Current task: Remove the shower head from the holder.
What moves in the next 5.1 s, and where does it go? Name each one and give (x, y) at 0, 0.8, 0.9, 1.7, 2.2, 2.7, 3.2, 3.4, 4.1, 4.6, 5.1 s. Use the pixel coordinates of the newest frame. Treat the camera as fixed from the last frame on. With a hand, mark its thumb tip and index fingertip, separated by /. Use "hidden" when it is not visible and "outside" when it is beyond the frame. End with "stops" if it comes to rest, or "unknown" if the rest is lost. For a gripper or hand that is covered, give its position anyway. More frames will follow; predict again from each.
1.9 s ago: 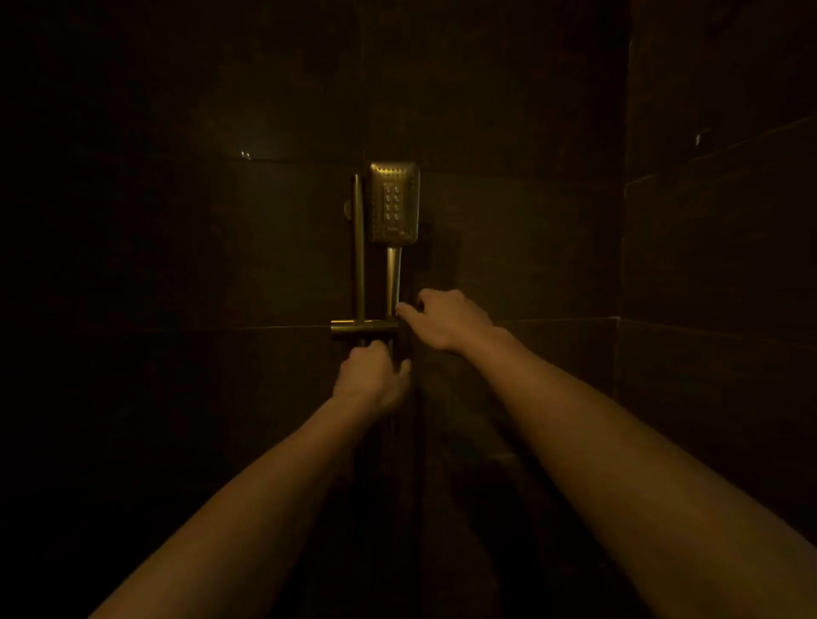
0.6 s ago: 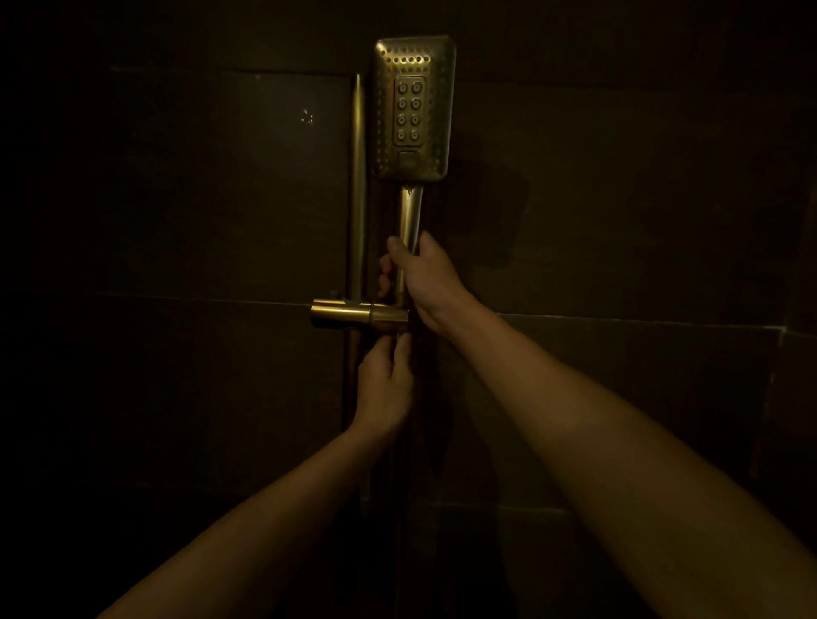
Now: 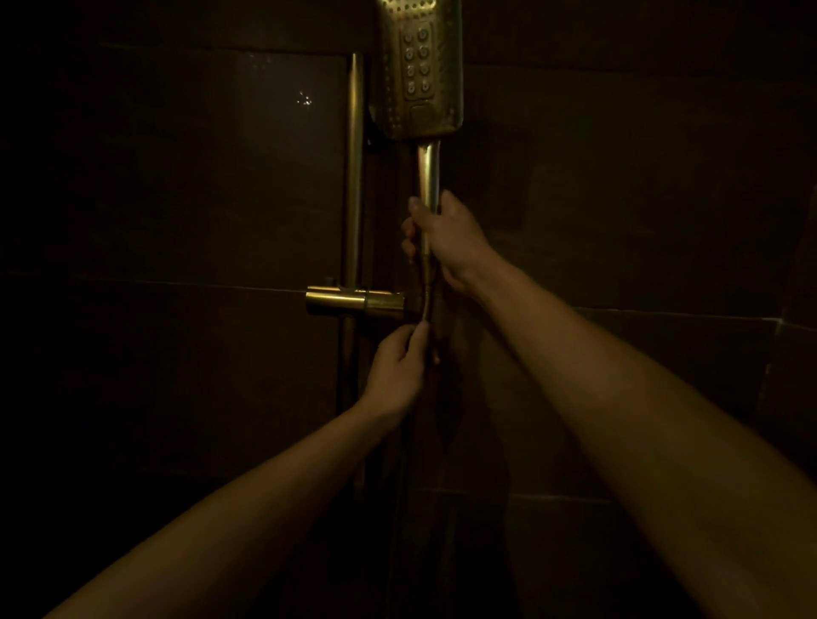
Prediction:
rectangular metal shower head: (423, 105) (486, 190) (486, 205) (393, 281) (383, 272) (476, 246) (525, 220) (523, 216) (528, 201) (530, 188) (502, 183)
metal shower hose: (408, 447) (458, 519) (456, 530) outside outside outside outside outside outside outside outside
left hand: (422, 321)/(440, 339) (483, 353)/(492, 352) (483, 365)/(496, 363) (396, 485)/(398, 489) (388, 541)/(378, 567) (473, 567)/(424, 516) (491, 547)/(489, 514) (479, 538)/(499, 512) (494, 532)/(487, 514) (515, 547)/(503, 499) (488, 520)/(466, 497)
right hand: (411, 204)/(415, 211) (456, 287)/(449, 285) (453, 300)/(447, 301) (353, 335)/(349, 370) (331, 340)/(331, 386) (409, 324)/(411, 367) (447, 302)/(450, 345) (445, 304)/(451, 348) (443, 288)/(452, 333) (449, 275)/(452, 320) (430, 274)/(437, 324)

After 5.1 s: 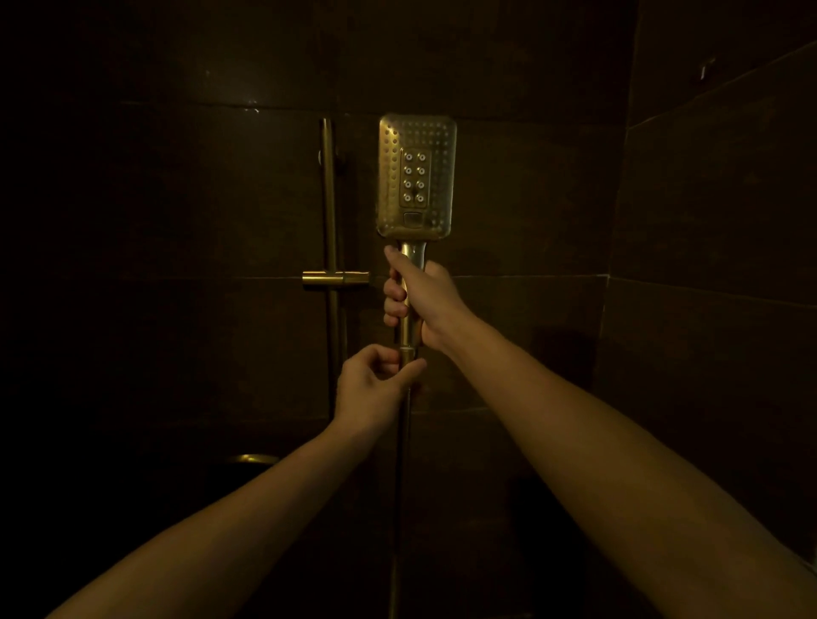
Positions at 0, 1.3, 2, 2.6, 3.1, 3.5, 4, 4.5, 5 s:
metal shower hose: (400, 482) (396, 474) (400, 476) (394, 481) (385, 476) (376, 479) (378, 476) (381, 479) (384, 481)
left hand: (419, 363)/(410, 359) (411, 356)/(413, 354) (394, 360)/(413, 358) (411, 357)/(414, 360) (412, 360)/(390, 351) (398, 353)/(403, 354) (406, 359)/(397, 350) (393, 348)/(412, 349) (413, 365)/(386, 350)
right hand: (385, 253)/(390, 276) (383, 244)/(387, 265) (385, 240)/(390, 263) (377, 248)/(382, 268) (376, 248)/(379, 268) (377, 244)/(381, 267) (371, 249)/(374, 270) (374, 239)/(378, 263) (373, 250)/(375, 273)

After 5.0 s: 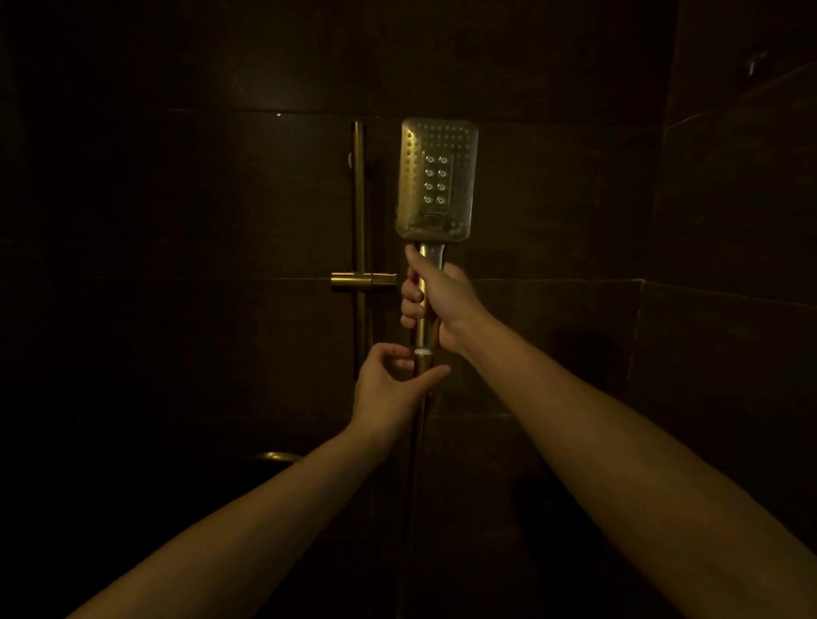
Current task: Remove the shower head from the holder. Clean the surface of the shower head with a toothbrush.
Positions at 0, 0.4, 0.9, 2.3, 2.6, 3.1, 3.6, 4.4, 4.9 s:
rectangular metal shower head: (434, 212) (439, 207) (442, 214) (467, 205) (474, 231) (484, 234) (461, 212) (447, 204) (448, 203)
metal shower hose: (414, 485) (415, 488) (407, 497) (399, 487) (408, 468) (423, 419) (414, 351) (402, 345) (395, 355)
left hand: (445, 368)/(417, 352) (427, 357)/(436, 358) (438, 364)/(412, 359) (426, 365)/(434, 358) (433, 346)/(431, 331) (436, 295)/(419, 277) (421, 235)/(406, 220) (403, 243)/(390, 226) (408, 258)/(400, 238)
right hand: (406, 252)/(407, 274) (408, 245)/(408, 269) (407, 248)/(407, 273) (433, 240)/(436, 266) (443, 268)/(445, 292) (460, 268)/(465, 289) (439, 240)/(440, 257) (427, 229)/(431, 247) (426, 228)/(431, 246)

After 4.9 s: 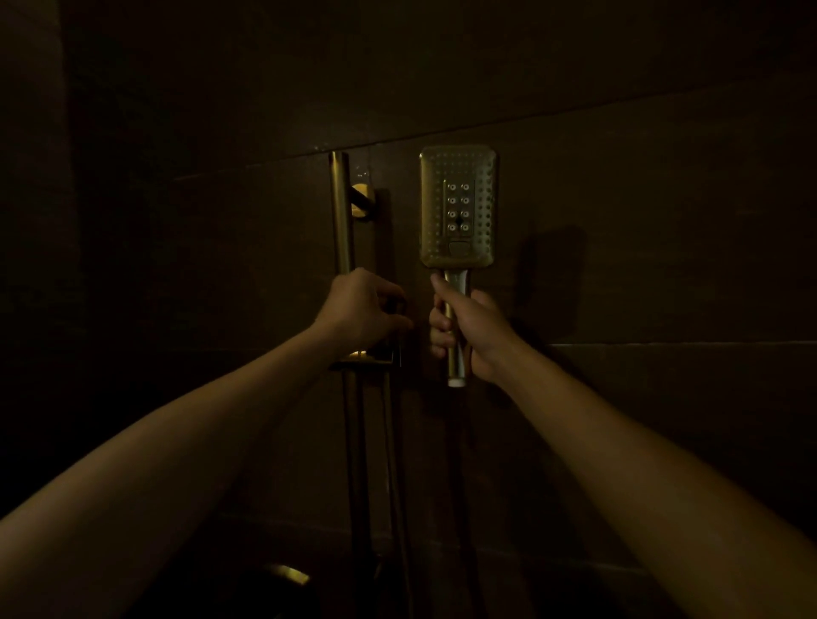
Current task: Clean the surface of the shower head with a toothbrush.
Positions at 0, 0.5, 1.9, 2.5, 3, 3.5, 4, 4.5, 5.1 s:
rectangular metal shower head: (458, 240) (455, 244) (460, 286) (388, 273) (119, 375) outside outside hidden hidden
metal shower hose: (393, 466) (385, 481) (399, 510) (375, 584) (351, 491) (351, 491) hidden hidden hidden
left hand: (410, 321)/(402, 294) (405, 336)/(400, 318) (394, 334)/(387, 343) (362, 461)/(379, 436) outside/(142, 616) outside outside unknown
right hand: (429, 279)/(437, 304) (426, 281)/(437, 309) (438, 332)/(451, 359) (354, 330)/(364, 367) (61, 464)/(54, 501) outside outside unknown

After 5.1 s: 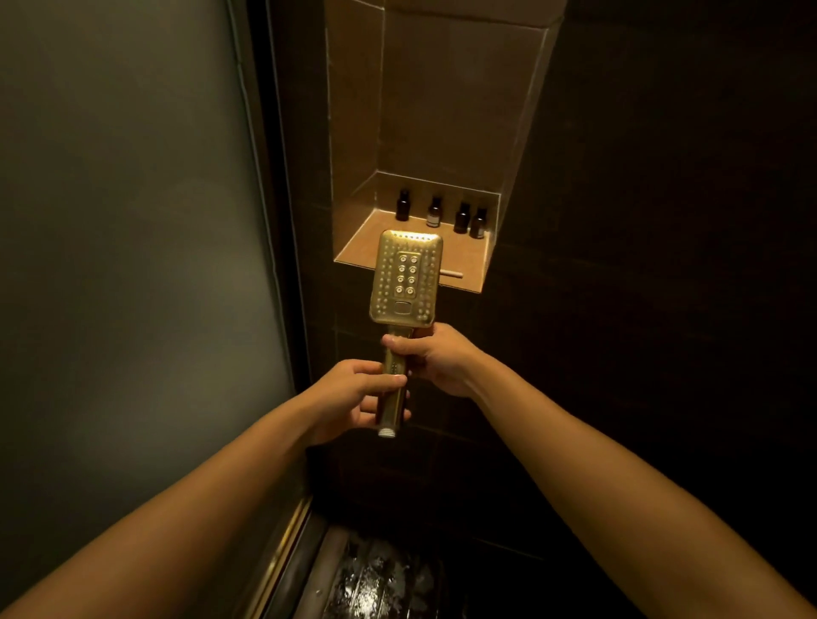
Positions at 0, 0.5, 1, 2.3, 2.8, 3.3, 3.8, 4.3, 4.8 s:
rectangular metal shower head: (403, 303) (364, 262) (356, 254) (330, 252) (325, 251) stops
white toothbrush: (446, 273) (446, 273) (411, 258) (374, 257) (370, 246) (359, 260) (363, 252) (362, 245) (370, 227)
left hand: (405, 382)/(409, 375) (388, 305)/(393, 299) (376, 290)/(377, 290) (337, 275)/(347, 288) (332, 276)/(342, 288) (329, 279)/(339, 292) stops
right hand: (385, 343)/(384, 333) (357, 295)/(356, 302) (411, 258)/(407, 254) (373, 262)/(373, 272) (364, 255)/(365, 266) (355, 263)/(359, 274) (361, 257)/(364, 269) (360, 252)/(361, 263) (366, 238)/(369, 249)

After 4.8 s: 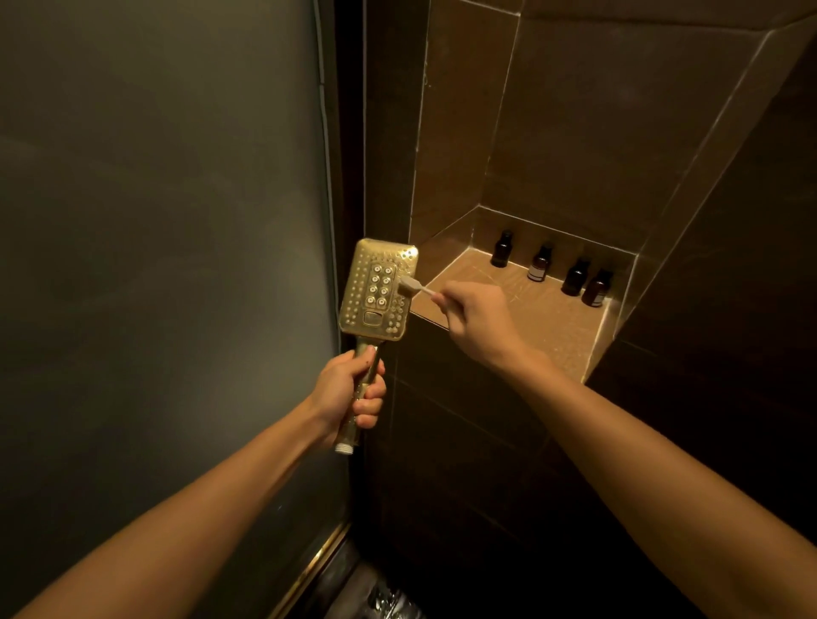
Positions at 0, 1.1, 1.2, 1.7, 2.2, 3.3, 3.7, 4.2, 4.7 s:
white toothbrush: (435, 295) (437, 282) (441, 277) (433, 283) (431, 279) (432, 261) (425, 265) (413, 270) (399, 289)
right hand: (432, 302)/(433, 317) (436, 282)/(440, 298) (439, 277)/(443, 293) (435, 279)/(439, 295) (432, 278)/(435, 295) (430, 262)/(431, 279) (420, 263)/(422, 281) (413, 274)/(416, 285) (396, 297)/(404, 309)

